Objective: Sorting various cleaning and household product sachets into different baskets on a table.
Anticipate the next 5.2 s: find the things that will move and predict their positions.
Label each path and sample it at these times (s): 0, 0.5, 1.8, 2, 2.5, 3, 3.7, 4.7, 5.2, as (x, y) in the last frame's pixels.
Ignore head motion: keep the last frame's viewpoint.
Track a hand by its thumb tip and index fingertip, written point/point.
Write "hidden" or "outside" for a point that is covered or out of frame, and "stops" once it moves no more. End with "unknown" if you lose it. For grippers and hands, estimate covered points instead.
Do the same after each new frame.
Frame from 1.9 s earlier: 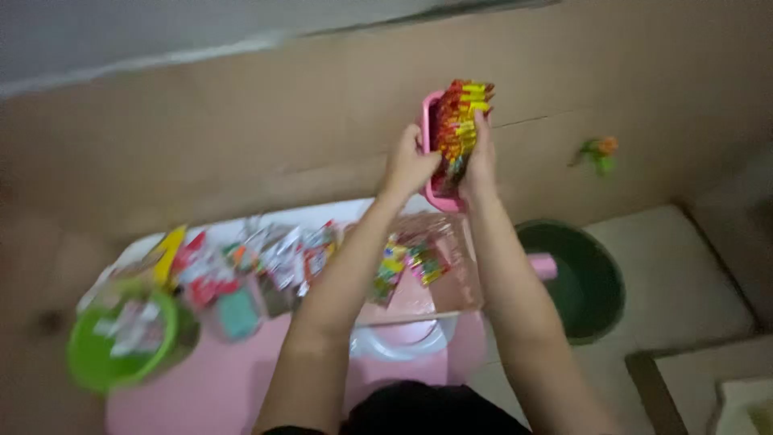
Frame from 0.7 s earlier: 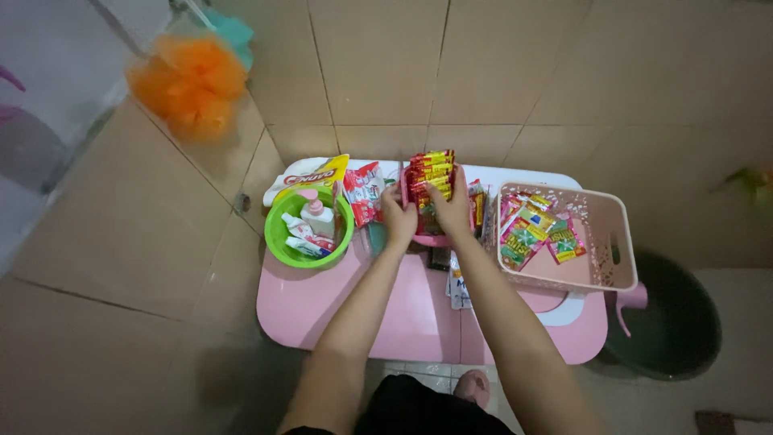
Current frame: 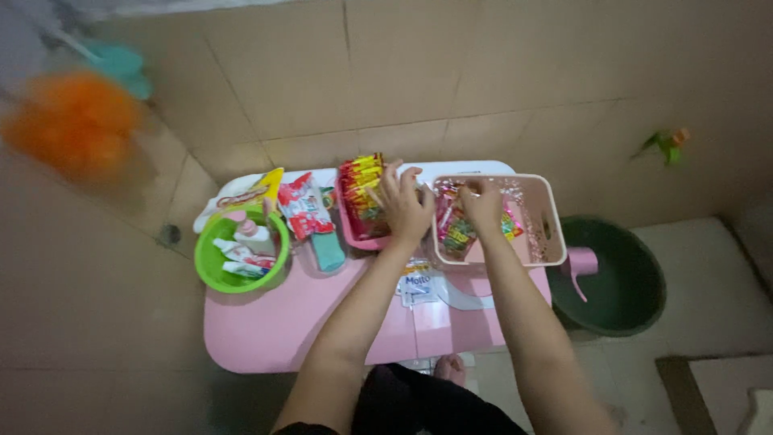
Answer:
red and green detergent sachet: (511, 222) (503, 232) (423, 210) (380, 226) (374, 226) (369, 227) (369, 227) hidden hidden
pink and green Rinso sachet: hidden hidden hidden hidden hidden (462, 205) (479, 179) (370, 232) (376, 230)
blue and yellow Kispray sachets: hidden (484, 212) (504, 225) stops
left hand: (424, 188)/(417, 173) (461, 206)/(466, 203) (364, 224)/(364, 215) (363, 222)/(359, 211) (393, 210)/(388, 199) (453, 214)/(451, 209) (468, 198)/(457, 184) (370, 245)/(346, 224) (388, 243)/(368, 195)
right hand: (462, 189)/(470, 183) (494, 205)/(493, 208) (441, 201)/(442, 194) (397, 212)/(390, 202) (394, 214)/(393, 200) (460, 215)/(468, 197) (500, 164)/(499, 160) (379, 227)/(382, 221) (409, 219)/(401, 206)

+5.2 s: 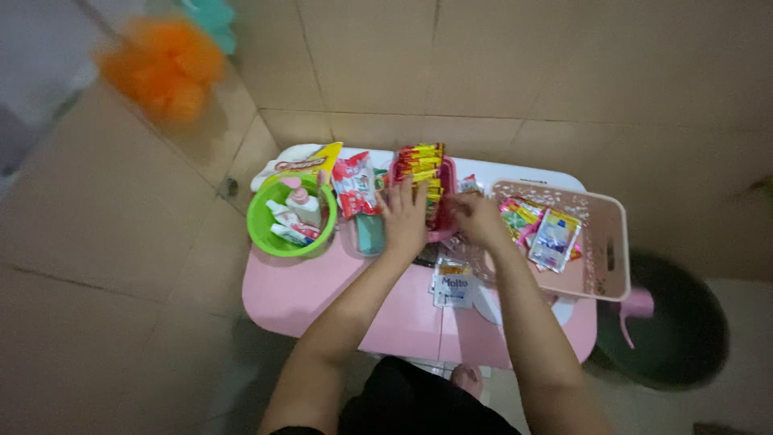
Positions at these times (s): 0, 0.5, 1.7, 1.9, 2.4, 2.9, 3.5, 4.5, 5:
red and green Rinso sachet: hidden (508, 219) (430, 198) (426, 191) (457, 171) (510, 136) (558, 159) (417, 185) (417, 193)
pink Rinso sachet with yellow top: hidden hidden hidden hidden hidden hidden (524, 137) (524, 229) (524, 229)
left hand: (430, 233)/(419, 181) (506, 225)/(509, 181) (413, 195)/(404, 188) (412, 186)/(406, 173) (436, 171)/(433, 159) (506, 146)/(496, 152) (513, 153)/(517, 139) (405, 195)/(397, 189) (399, 190)/(401, 184)
right hand: (457, 213)/(450, 198) (510, 230)/(515, 202) (430, 184)/(430, 174) (435, 177)/(435, 170) (469, 151)/(467, 150) (534, 139)/(542, 130) (560, 169)/(561, 162) (430, 177)/(436, 179) (436, 196)/(435, 193)

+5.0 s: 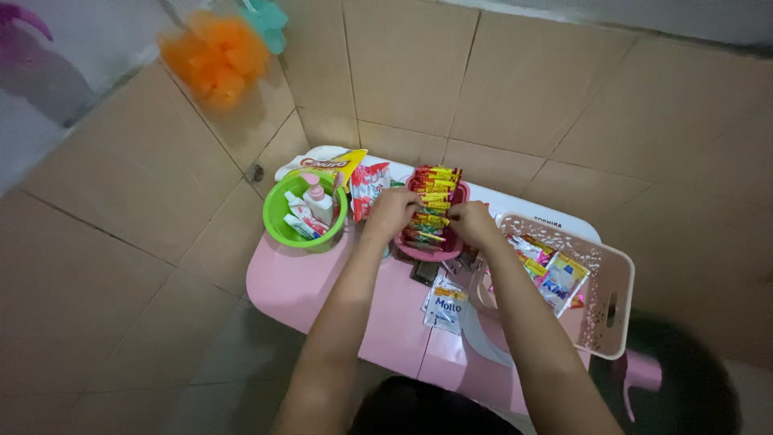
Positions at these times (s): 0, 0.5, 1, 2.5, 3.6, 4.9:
red and green Rinso sachet: hidden hidden hidden (534, 252) (459, 185) (440, 190)
left hand: (415, 208)/(419, 203) (470, 201)/(479, 196) (516, 261)/(515, 257) (526, 230)/(537, 226) (453, 171)/(459, 139) (436, 216)/(426, 207)
right hand: (451, 221)/(451, 218) (510, 224)/(509, 211) (524, 257)/(534, 260) (554, 247)/(551, 242) (475, 194)/(475, 178) (457, 186)/(461, 190)

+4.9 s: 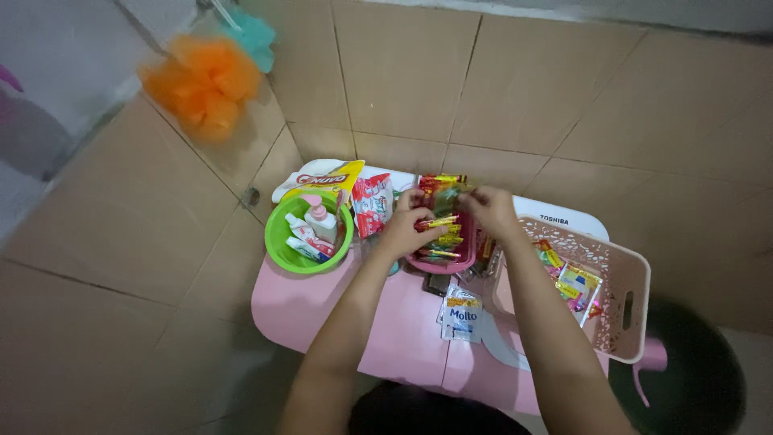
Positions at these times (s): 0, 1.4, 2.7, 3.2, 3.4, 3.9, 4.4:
red and green detergent sachet: hidden (527, 259) (465, 183) (444, 206) (440, 215) hidden hidden
left hand: (443, 231)/(432, 221) (519, 246)/(529, 234) (452, 233)/(439, 222) (442, 227)/(429, 216) (438, 218)/(427, 211) (465, 213)/(459, 194) (547, 285)/(540, 275)
right hand: (461, 196)/(464, 199) (516, 279)/(545, 258) (485, 170)/(483, 165) (455, 193)/(449, 187) (443, 211)/(434, 207) (486, 203)/(479, 193) (546, 298)/(552, 279)

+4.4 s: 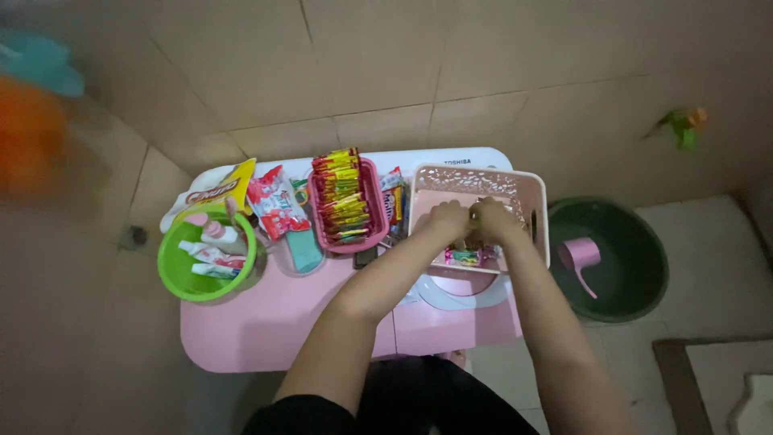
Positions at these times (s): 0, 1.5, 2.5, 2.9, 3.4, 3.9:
pink and green detergent sachet: (472, 230) (462, 179) (408, 174) (447, 181) stops
bright pink Rinso sachet: (463, 256) (463, 256) (463, 256) (463, 256) (463, 256) (443, 246)
blue and yellow Kispray sachets: hidden (504, 212) (456, 221) (485, 234) (488, 231) (497, 206)
left hand: (467, 227)/(460, 219) (445, 173)/(444, 169) (402, 185)/(390, 184) (441, 183)/(436, 169) (437, 187)/(436, 177) (435, 186)/(435, 177)
right hand: (471, 238)/(473, 218) (510, 192)/(504, 189) (422, 173)/(423, 170) (451, 225)/(458, 214) (457, 215)/(460, 208) (455, 251)/(444, 228)

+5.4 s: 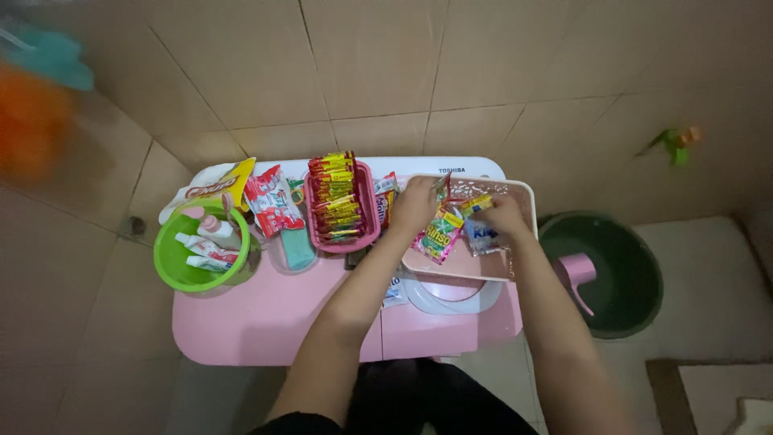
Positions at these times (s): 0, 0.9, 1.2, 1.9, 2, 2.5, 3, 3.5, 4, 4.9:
pink and green detergent sachet: (443, 188) (436, 196) (428, 207) (429, 202) (425, 195) (426, 192) (437, 183) (385, 153) (392, 159) (392, 159)
bright pink Rinso sachet: (440, 233) (440, 233) (440, 233) (440, 233) (440, 233) (433, 239) (446, 189) (385, 157) (392, 163) (392, 163)
blue and yellow Kispray sachets: (482, 226) (478, 153) (405, 148) (379, 173) (379, 173) (379, 173) (379, 173) hidden hidden hidden
left hand: (432, 190)/(431, 185) (425, 191)/(427, 182) (416, 203)/(417, 203) (421, 199)/(419, 194) (430, 196)/(420, 191) (414, 193)/(415, 176) (424, 194)/(413, 162) (410, 183)/(394, 150) (430, 200)/(410, 155) (312, 187)/(302, 171)
right hand: (475, 218)/(480, 209) (485, 149)/(493, 142) (407, 131)/(410, 126) (438, 162)/(442, 157) (461, 185)/(467, 186) (451, 239)/(454, 233) (453, 176)/(452, 173) (389, 152)/(391, 139) (450, 188)/(455, 170) (385, 176)/(384, 168)

